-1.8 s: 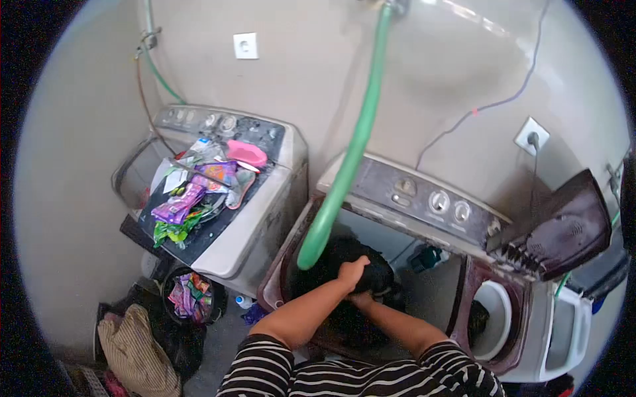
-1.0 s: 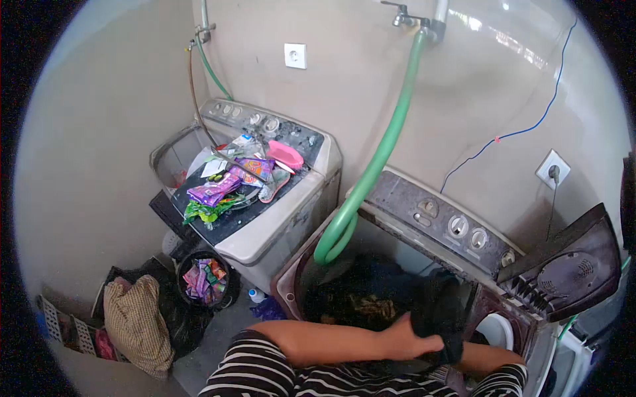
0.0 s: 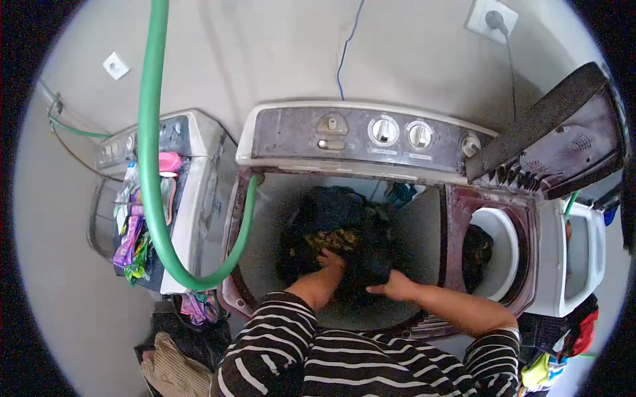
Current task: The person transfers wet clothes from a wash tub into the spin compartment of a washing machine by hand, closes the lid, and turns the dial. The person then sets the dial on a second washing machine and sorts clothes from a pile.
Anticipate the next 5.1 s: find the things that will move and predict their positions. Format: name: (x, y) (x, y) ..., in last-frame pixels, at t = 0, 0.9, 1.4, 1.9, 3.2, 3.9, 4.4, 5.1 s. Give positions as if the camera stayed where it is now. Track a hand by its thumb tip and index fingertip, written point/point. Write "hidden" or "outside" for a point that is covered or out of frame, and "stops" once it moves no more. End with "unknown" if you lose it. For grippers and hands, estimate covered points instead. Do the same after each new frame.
black garment with red stripe: (372, 263) (407, 251) (377, 241) (393, 265) (457, 268) (415, 302) (529, 349) (486, 270)
left hand: (348, 253)/(337, 247) (329, 255)/(325, 246) (362, 255)/(366, 242) (324, 274)/(329, 266) (333, 267)/(333, 256) (380, 354)/(358, 343) (505, 365)/(528, 295) (460, 276)/(461, 253)
right hand: (370, 291)/(368, 277) (408, 264)/(406, 253) (365, 246)/(362, 242) (383, 286)/(381, 274) (454, 293)/(457, 276) (409, 297)/(401, 296) (518, 344)/(522, 312) (491, 289)/(493, 276)

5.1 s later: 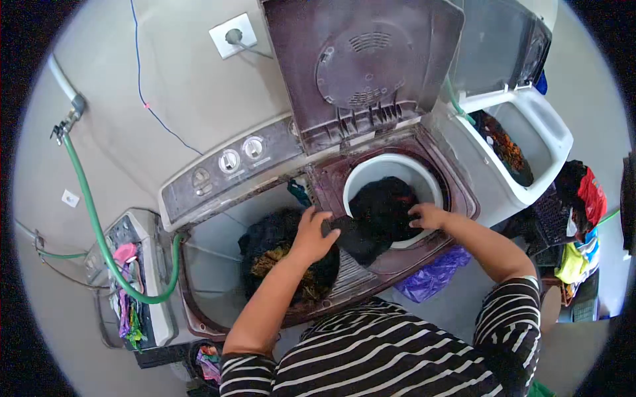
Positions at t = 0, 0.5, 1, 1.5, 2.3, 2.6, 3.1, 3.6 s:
black garment with red stripe: (378, 213) (383, 210) (382, 218) (390, 215) (324, 219) stops
blue jeans with pale pockets: (270, 233) (270, 233) (270, 233) (270, 233) (270, 233) (270, 233) (270, 233) (278, 262)
yellow-brown patterned cloth: (273, 262) (273, 262) (273, 262) (273, 262) (273, 262) (269, 266) (241, 277) (187, 296)
left hand: (335, 232)/(328, 213) (285, 284)/(279, 273) (271, 301)/(267, 295) (264, 301)/(261, 297) (249, 308)/(242, 301) (222, 313)/(216, 308) (228, 313)/(223, 308) (230, 312)/(225, 307)
right hand: (413, 227)/(411, 214) (377, 200)/(374, 195) (372, 213)/(363, 204) (370, 215)/(363, 200) (317, 192)/(318, 193) (272, 260)/(270, 248) (272, 278)/(270, 265) (278, 290)/(274, 277)

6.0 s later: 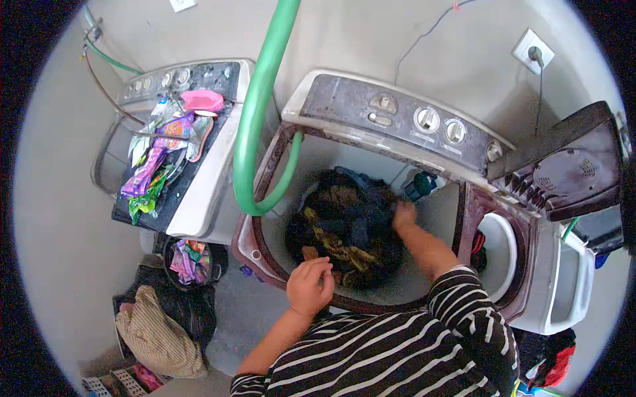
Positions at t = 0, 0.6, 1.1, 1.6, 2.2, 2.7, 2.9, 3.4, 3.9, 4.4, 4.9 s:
blue jeans with pale pockets: (363, 213) (364, 216) (356, 216) (359, 219) (379, 246) (369, 239) (377, 239) (363, 212) (368, 246) (343, 214) (342, 210)
right hand: (392, 212)/(394, 213) (358, 259)/(356, 252) (362, 212)/(369, 203) (367, 234)/(370, 224) (381, 286)/(371, 283) (385, 288)/(377, 288) (406, 242)/(401, 238) (351, 270)/(346, 256) (360, 262)/(350, 249) (354, 247)/(356, 236) (356, 261)/(356, 259)

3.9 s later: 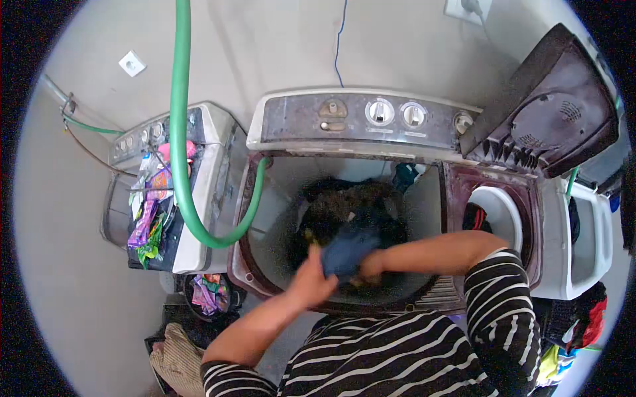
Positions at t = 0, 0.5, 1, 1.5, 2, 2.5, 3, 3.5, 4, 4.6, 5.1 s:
blue jeans with pale pockets: (350, 250) (330, 222) (323, 220) (347, 232) (335, 219) (343, 230) (343, 235) (343, 230) (339, 228) (329, 234) (338, 219)
yellow-brown patterned cloth: (313, 240) (313, 240) (319, 266) (303, 219) (284, 227) (298, 234) (301, 241) (297, 234) (307, 248) (305, 266) (305, 266)
left hand: (332, 276)/(320, 257) (306, 241)/(295, 226) (304, 244)/(297, 232) (317, 234)/(312, 219) (275, 223)/(272, 226) (295, 240)/(285, 233) (297, 252)/(290, 239) (301, 249)/(293, 236) (304, 250)/(297, 235) (301, 246)/(294, 233) (300, 245)/(294, 235)
right hand: (353, 266)/(341, 255) (351, 251)/(352, 239) (345, 266)/(345, 264) (297, 212)/(298, 202) (338, 253)/(341, 245) (368, 262)/(358, 250) (374, 268)/(382, 265) (355, 203)/(362, 193) (357, 254)/(355, 243) (336, 236)/(341, 227) (352, 239)/(372, 222)

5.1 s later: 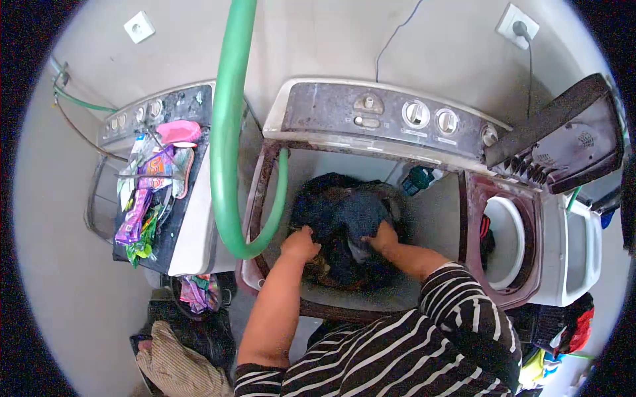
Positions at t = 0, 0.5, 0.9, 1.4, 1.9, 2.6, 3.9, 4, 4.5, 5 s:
blue jeans with pale pockets: (353, 220) (353, 224) (355, 220) (368, 221) (357, 228) (449, 252) (575, 333) (591, 302) (568, 249) (484, 240)
left hand: (315, 247)/(308, 235) (318, 248)/(310, 237) (323, 254)/(315, 244) (371, 258)/(382, 247) (355, 260)/(360, 252) (471, 273)/(482, 237) (493, 276)/(489, 196) (477, 249)/(470, 184) (535, 274)/(554, 215) (437, 246)/(437, 225)
right hand: (363, 241)/(382, 224) (363, 258)/(373, 252) (376, 241)/(380, 237) (470, 228)/(465, 229) (508, 282)/(503, 284) (435, 263)/(450, 230) (617, 228)/(616, 201) unknown

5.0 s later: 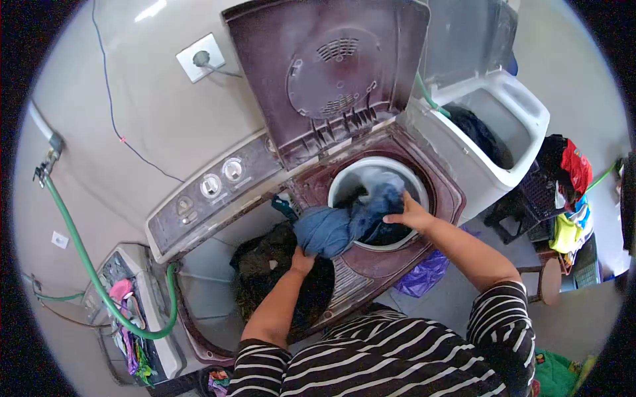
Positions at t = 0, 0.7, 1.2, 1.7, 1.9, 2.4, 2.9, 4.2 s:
blue jeans with pale pockets: (348, 218) (384, 172) (374, 207) (364, 211) (354, 211) (330, 240) stops
dark blue jeans: (313, 288) (313, 288) (313, 288) (313, 288) (313, 288) (313, 288) (294, 293) (257, 277)
left hand: (316, 252)/(304, 237) (375, 168)/(365, 146) (329, 228)/(324, 206) (248, 300)/(239, 291) (245, 318)/(236, 312) (227, 336)/(220, 331) stops
right hand: (394, 215)/(395, 204) (409, 194)/(406, 191) (398, 197)/(398, 190) (367, 236)/(358, 231) (355, 245)/(350, 240) (348, 208)/(347, 207) (273, 294)/(262, 285) (210, 297)/(203, 284)

